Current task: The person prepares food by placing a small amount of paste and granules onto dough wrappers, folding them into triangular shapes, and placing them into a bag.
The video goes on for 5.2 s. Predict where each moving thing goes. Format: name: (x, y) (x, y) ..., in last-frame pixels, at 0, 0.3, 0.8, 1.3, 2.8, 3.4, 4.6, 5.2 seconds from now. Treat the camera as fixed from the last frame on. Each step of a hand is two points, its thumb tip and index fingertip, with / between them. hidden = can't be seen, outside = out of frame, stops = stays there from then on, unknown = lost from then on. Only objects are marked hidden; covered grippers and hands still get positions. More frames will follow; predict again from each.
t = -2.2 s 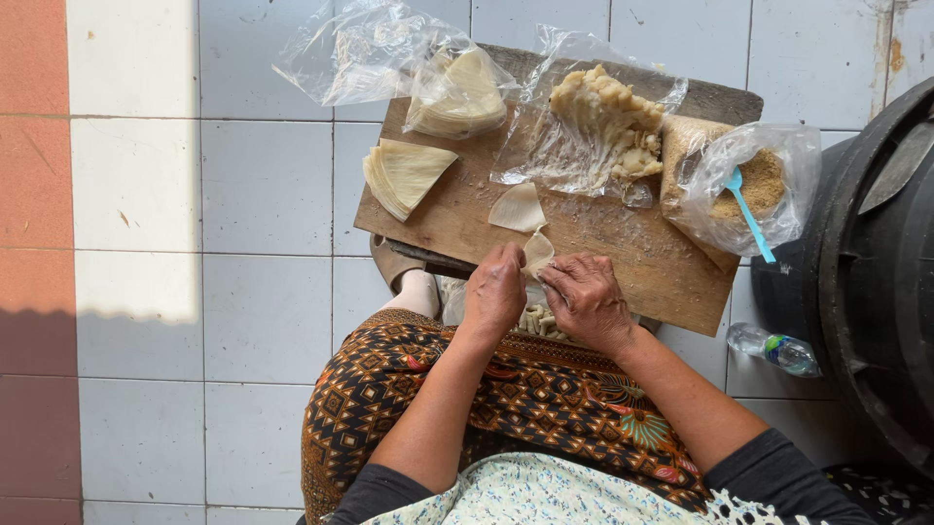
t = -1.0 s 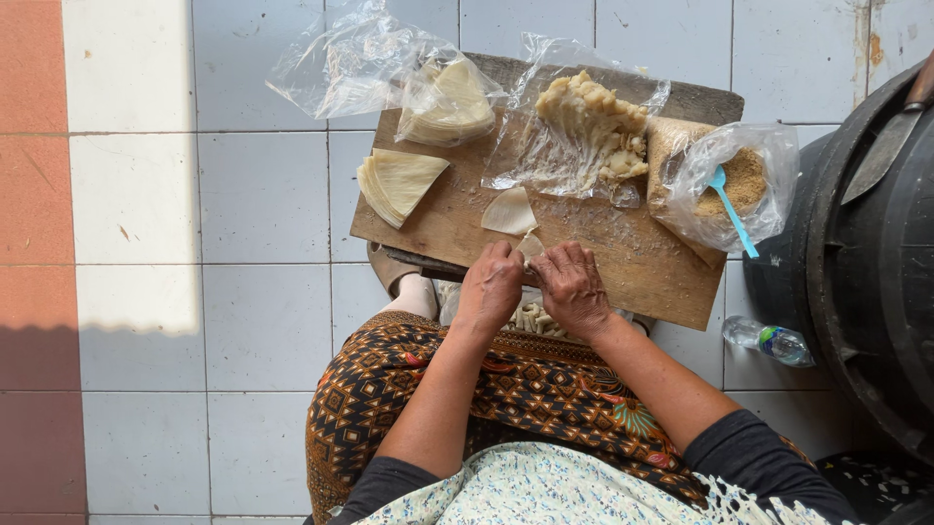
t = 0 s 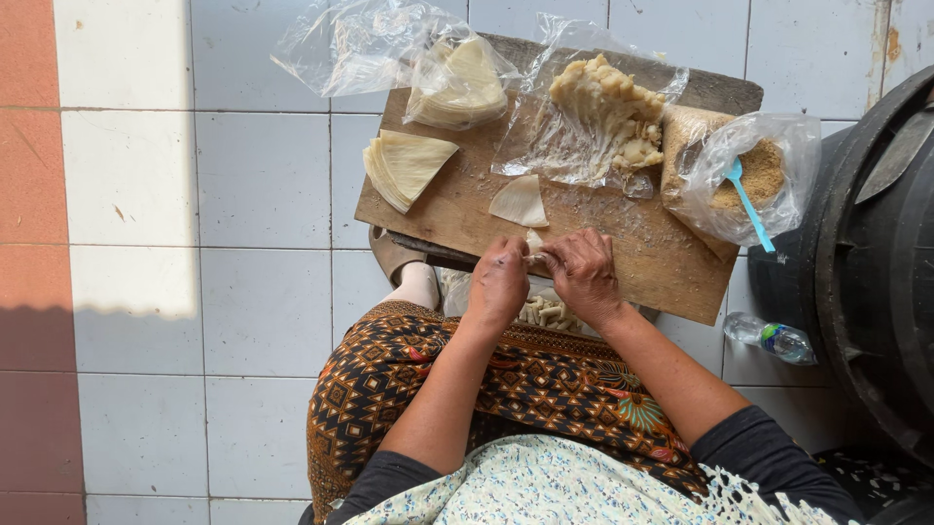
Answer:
blue plastic spoon: (749, 206) (749, 206) (749, 206) (749, 206) (749, 206) (749, 206) (749, 206) (718, 182)
triangular dough wrapper: (520, 203) (520, 203) (520, 203) (520, 203) (525, 212) (535, 223) (523, 231) (518, 228)
left hand: (518, 259)/(522, 252) (527, 282)/(527, 262) (525, 271)/(522, 236) (527, 254)/(525, 249) (498, 196)/(527, 233) (520, 209)/(524, 206) (502, 252)/(503, 247) (508, 248)/(497, 245)
right hand: (541, 259)/(545, 250) (549, 284)/(545, 250) (541, 264)/(540, 231) (538, 267)/(543, 243) (528, 249)/(526, 244) (613, 168)/(600, 142) (547, 232)/(536, 205) (671, 223)/(668, 201)

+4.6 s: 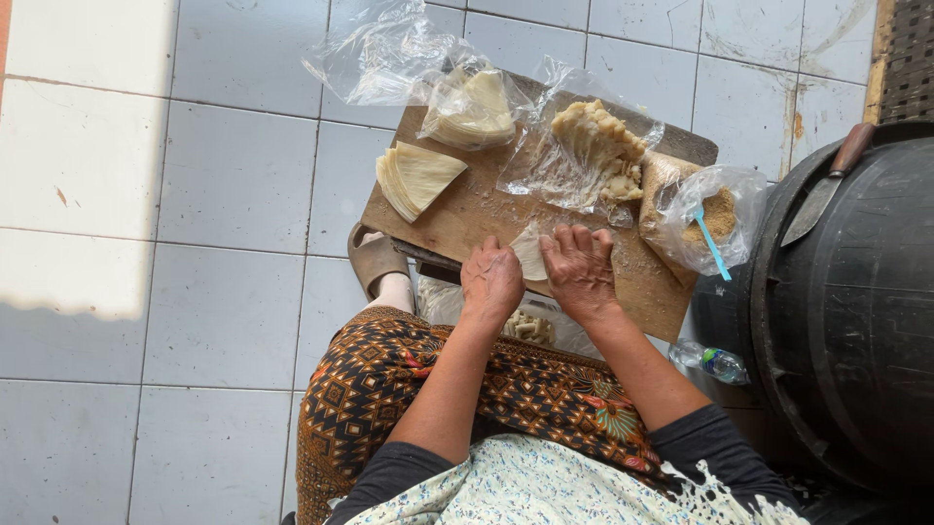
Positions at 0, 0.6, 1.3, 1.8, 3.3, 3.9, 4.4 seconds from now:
blue plastic spoon: (711, 244) (696, 223) (680, 237) (720, 240) (741, 235) (718, 251) (718, 251)
left hand: (509, 271)/(509, 265) (514, 267)/(502, 264) (527, 263)/(508, 255) (515, 262)/(498, 253) (488, 253)/(483, 246) (512, 245)/(506, 243) (512, 249)/(506, 234)
right hand: (553, 255)/(545, 230) (658, 255)/(657, 235) (694, 252)/(699, 241) (742, 262)/(742, 252) (757, 253)/(752, 243) (571, 276)/(575, 267) (539, 268)/(545, 267)

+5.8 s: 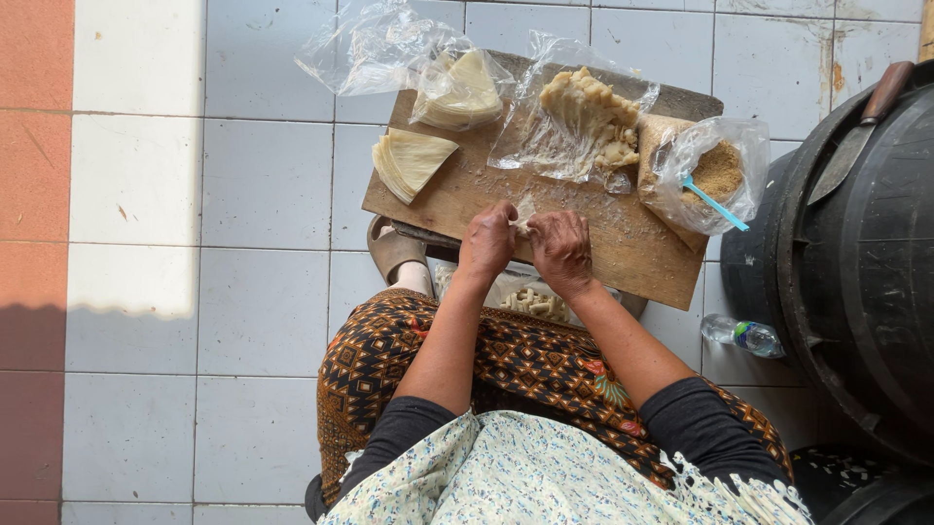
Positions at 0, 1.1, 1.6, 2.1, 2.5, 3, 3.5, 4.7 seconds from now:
triangular dough wrapper: (522, 220) (522, 216) (518, 209) (516, 210) (518, 203) (566, 274) hidden hidden
left hand: (512, 225)/(512, 216) (506, 234)/(508, 231) (510, 225)/(509, 222) (509, 222)/(508, 211) (500, 216)/(500, 195) (565, 374)/(540, 366) (572, 407)/(552, 401) (584, 487)/(574, 457)
right hand: (536, 233)/(533, 226) (529, 238)/(526, 225) (521, 244)/(521, 213) (520, 230)/(524, 193) (523, 219)/(529, 193) (572, 283)/(580, 275) (655, 332)/(656, 321) (568, 316)/(569, 313)

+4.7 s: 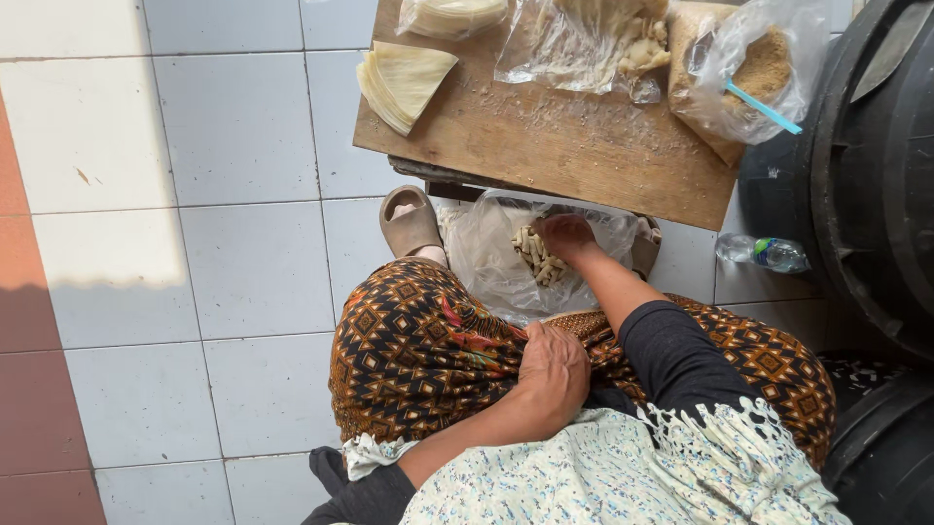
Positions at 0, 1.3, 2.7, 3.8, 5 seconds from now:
clear plastic bag of rolled snacks: (537, 254) (537, 254) (537, 254) (538, 259) (511, 231)
left hand: (569, 364)/(558, 341) (548, 334)/(540, 326) (467, 296)/(464, 254) (470, 248)/(459, 257) (452, 248)/(451, 246)
right hand: (547, 237)/(548, 235) (554, 254)/(551, 253) (628, 266)/(641, 247) (485, 293)/(484, 285) (550, 213)/(546, 206)

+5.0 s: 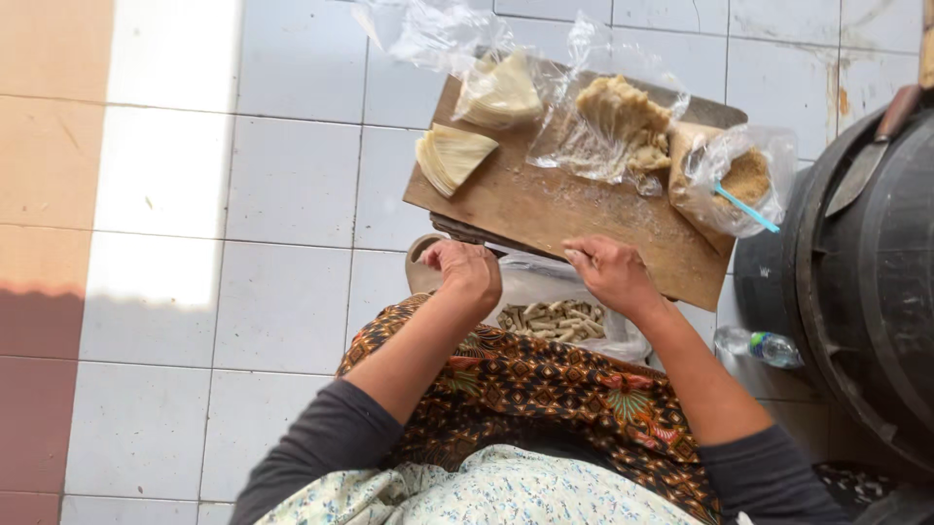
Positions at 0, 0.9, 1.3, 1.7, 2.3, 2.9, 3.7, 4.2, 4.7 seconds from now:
small stack of dough wrappers: hidden (495, 112) (513, 174) (454, 163) (513, 190) (479, 174) (540, 208) (546, 207) (521, 185)
triangular dough wrapper: hidden hidden hidden (543, 166) (506, 169) stops
triangular dough wrapper: hidden hidden hidden hidden hidden hidden hidden (574, 202) (621, 199)
left hand: (459, 279)/(457, 274) (493, 159)/(489, 158) (511, 167)/(513, 166) (447, 154)/(449, 152) (502, 167)/(519, 180) (478, 167)/(481, 163) (530, 192)/(540, 204) (540, 194)/(546, 199) (512, 174)/(514, 182)
right hand: (573, 255)/(569, 245) (517, 109)/(512, 102) (538, 180)/(525, 172) (546, 199)/(539, 178) (517, 202)/(522, 184) (595, 176)/(594, 165) (545, 215)/(548, 207) (579, 199)/(574, 192) (624, 225)/(616, 221)

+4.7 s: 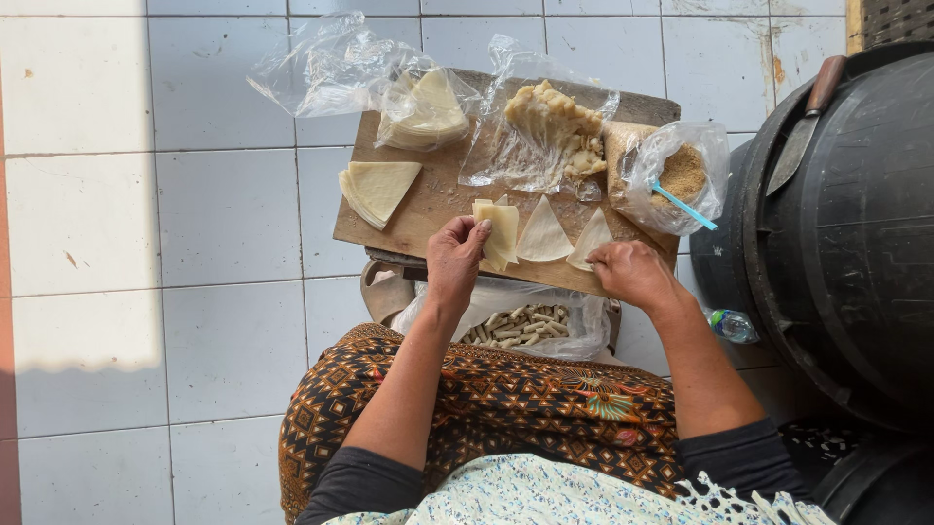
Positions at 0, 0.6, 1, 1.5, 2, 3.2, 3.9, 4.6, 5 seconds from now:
small stack of dough wrappers: (498, 233) (501, 240) (413, 201) (403, 187) (393, 187) stops
triangular dough wrapper: hidden hidden (498, 187) (542, 226) stops
left hand: (489, 223)/(492, 229) (499, 232)/(508, 234) (400, 193)/(410, 194) (391, 195)/(363, 185) (469, 219)/(457, 197) (492, 246)/(487, 234) (476, 246)/(476, 238) (473, 253)/(474, 238) (474, 255)/(472, 240)
right hand: (598, 261)/(591, 257) (517, 249)/(515, 243) (505, 207)/(507, 197) (576, 175)/(559, 144) (583, 170)/(569, 159) (544, 211)/(523, 206) (502, 217)/(475, 189) (497, 204)/(470, 183) (597, 167)/(570, 137)

